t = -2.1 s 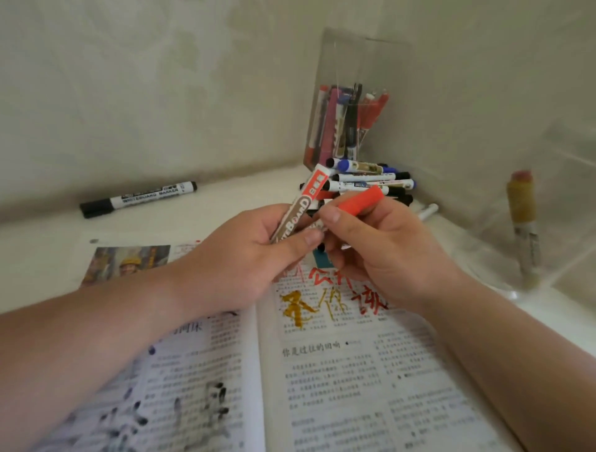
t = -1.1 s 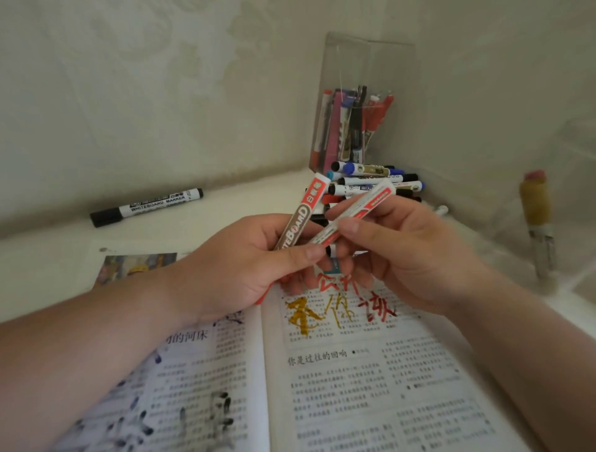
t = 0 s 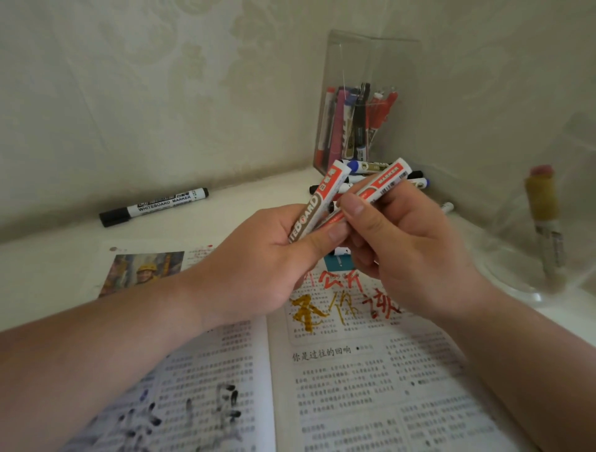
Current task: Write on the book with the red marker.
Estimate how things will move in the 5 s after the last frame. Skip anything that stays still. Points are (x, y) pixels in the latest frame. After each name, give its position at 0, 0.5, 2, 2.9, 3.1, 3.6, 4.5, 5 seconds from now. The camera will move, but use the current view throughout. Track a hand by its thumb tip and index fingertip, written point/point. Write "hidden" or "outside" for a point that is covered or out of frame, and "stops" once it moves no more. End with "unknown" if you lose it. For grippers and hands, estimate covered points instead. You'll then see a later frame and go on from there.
red whiteboard marker: (359, 199) (432, 178) (463, 261) (464, 256) (464, 245) (465, 244) (432, 165) (374, 200)
red whiteboard marker: (311, 212) (298, 207) (321, 235) (322, 241) (323, 240) (325, 239) (303, 232) (309, 229)
left hand: (349, 224)/(329, 251) (324, 209)/(337, 228) (322, 270)/(343, 239) (325, 273)/(347, 241) (326, 273)/(347, 239) (326, 272)/(346, 243) (332, 261)/(332, 249) (328, 256)/(333, 257)
right hand: (346, 193)/(347, 208) (418, 162)/(429, 186) (421, 285)/(432, 284) (423, 282)/(437, 280) (417, 267)/(439, 270) (430, 271)/(447, 271) (373, 212)/(379, 204) (334, 221)/(328, 231)

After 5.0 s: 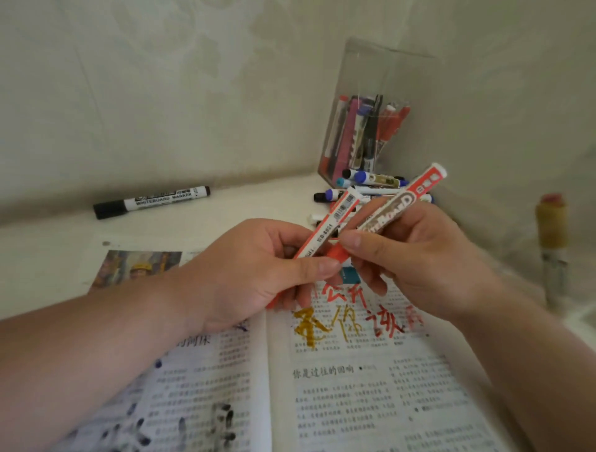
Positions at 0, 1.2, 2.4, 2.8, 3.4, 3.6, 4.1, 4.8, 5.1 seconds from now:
red whiteboard marker: (384, 214) (352, 194) (577, 240) stops
red whiteboard marker: (319, 240) (324, 220) (396, 409) (369, 332) (392, 216) (374, 233) (370, 231) (390, 316) (377, 321)
left hand: (338, 270)/(342, 272) (334, 213)/(359, 213) (411, 436)/(457, 335) (369, 362)/(377, 341) (346, 264)/(349, 232) (333, 257)/(346, 239) (347, 248)/(361, 242) (329, 263)/(332, 229) (334, 282)/(330, 262)
right hand: (347, 235)/(338, 243) (340, 218)/(338, 210) outside (445, 242)/(437, 239) (350, 234)/(355, 237) (333, 237)/(342, 237) (339, 229)/(359, 237) (329, 357)/(341, 341) (320, 354)/(325, 345)

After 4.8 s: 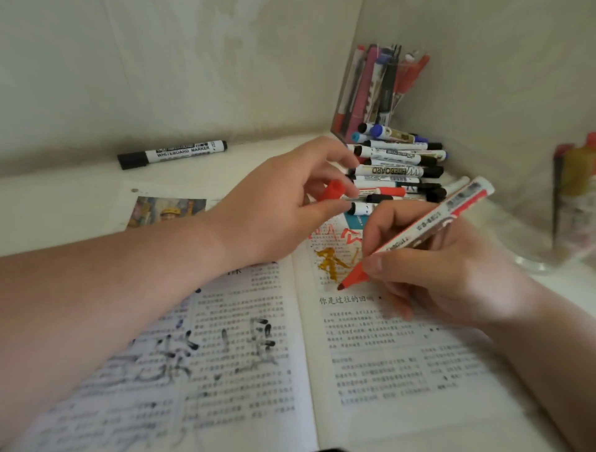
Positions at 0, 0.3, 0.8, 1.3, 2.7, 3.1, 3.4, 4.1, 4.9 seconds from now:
red whiteboard marker: (417, 233) (403, 243) (401, 242) (402, 241) (411, 240) (416, 235) (446, 222) (442, 200) (401, 189)
left hand: (352, 203)/(355, 170) (356, 221)/(353, 202) (349, 210)/(361, 187) (352, 217)/(354, 204) (339, 223)/(362, 201) (342, 228)/(360, 200) (355, 239)/(361, 212) (370, 259)/(388, 199) (379, 250)/(388, 189)
right hand: (356, 277)/(367, 265) (347, 278)/(350, 272) (342, 272)/(350, 271) (347, 275)/(353, 271) (354, 262)/(358, 258) (360, 279)/(382, 280) (406, 260)/(414, 258) (397, 219)/(390, 218) (384, 197)/(373, 199)

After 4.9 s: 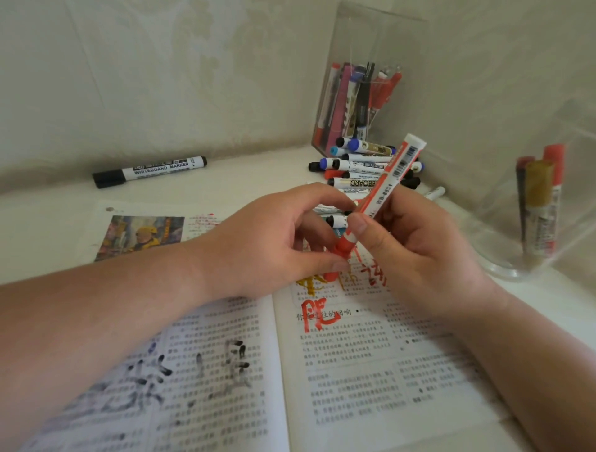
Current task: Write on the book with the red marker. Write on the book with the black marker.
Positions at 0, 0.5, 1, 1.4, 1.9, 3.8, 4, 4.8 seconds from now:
red whiteboard marker: (376, 202) (343, 210) (455, 131) outside (546, 203) stops
black whiteboard marker: (372, 221) (372, 221) (372, 221) (372, 221) (372, 221) (290, 247) (306, 257) (361, 185)
left hand: (353, 264)/(360, 204) (341, 270)/(355, 208) (375, 250)/(381, 199) (332, 207)/(333, 220) (343, 216)/(331, 232) unknown
right hand: (355, 213)/(347, 214) (324, 237)/(330, 242) (399, 158)/(401, 151) outside (471, 94)/(466, 61) (300, 237)/(266, 224) (316, 246)/(290, 246) (336, 189)/(331, 184)

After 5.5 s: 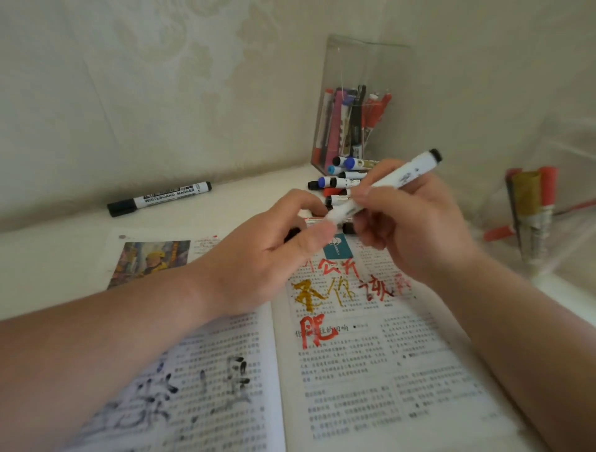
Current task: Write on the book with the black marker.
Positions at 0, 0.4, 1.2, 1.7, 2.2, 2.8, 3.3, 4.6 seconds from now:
black whiteboard marker: (372, 193) (407, 250) (407, 265) (417, 258) (360, 154) (335, 196) (322, 195) (352, 194)
left hand: (340, 218)/(344, 214) (318, 244)/(341, 209) (334, 255)/(342, 231) (341, 270)/(340, 258) (326, 261)/(316, 250) (327, 255)/(321, 250) (326, 247)/(316, 249) (313, 234)/(314, 231)
right hand: (353, 194)/(357, 203) (371, 302)/(374, 276) (363, 293)/(378, 297) (381, 294)/(386, 290) (330, 192)/(344, 196) (301, 236)/(315, 235) (308, 205)/(320, 218) (330, 190)/(339, 203)

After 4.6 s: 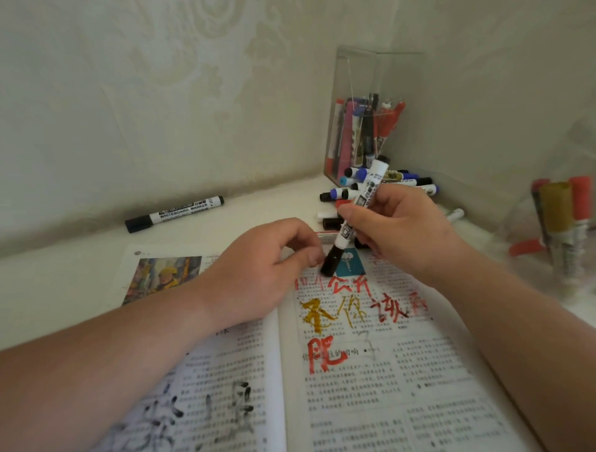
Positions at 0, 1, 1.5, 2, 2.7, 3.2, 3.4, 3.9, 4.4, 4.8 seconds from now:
black whiteboard marker: (355, 216) (286, 192) (160, 231) stops
slim white marker with red cap: (353, 234) (353, 234) (353, 234) (342, 237) (331, 238) (345, 266) (334, 262) (329, 246) (338, 210) (343, 207)
left hand: (322, 250)/(322, 247) (302, 226)/(299, 231) (244, 316)/(252, 260) (291, 258)/(287, 239) (302, 234)/(282, 232) (296, 245)/(293, 248) (298, 246)/(295, 248) (294, 237)/(297, 236) (307, 226)/(316, 216) (316, 230)/(322, 227)
right hand: (339, 205)/(348, 218) (339, 183)/(344, 177) (265, 189)/(263, 182) (340, 238)/(337, 232) (342, 206)/(335, 198) (337, 241)/(315, 237) (340, 228)/(331, 233) (334, 241)/(314, 234) (312, 220)/(316, 215) (314, 216)/(314, 214)

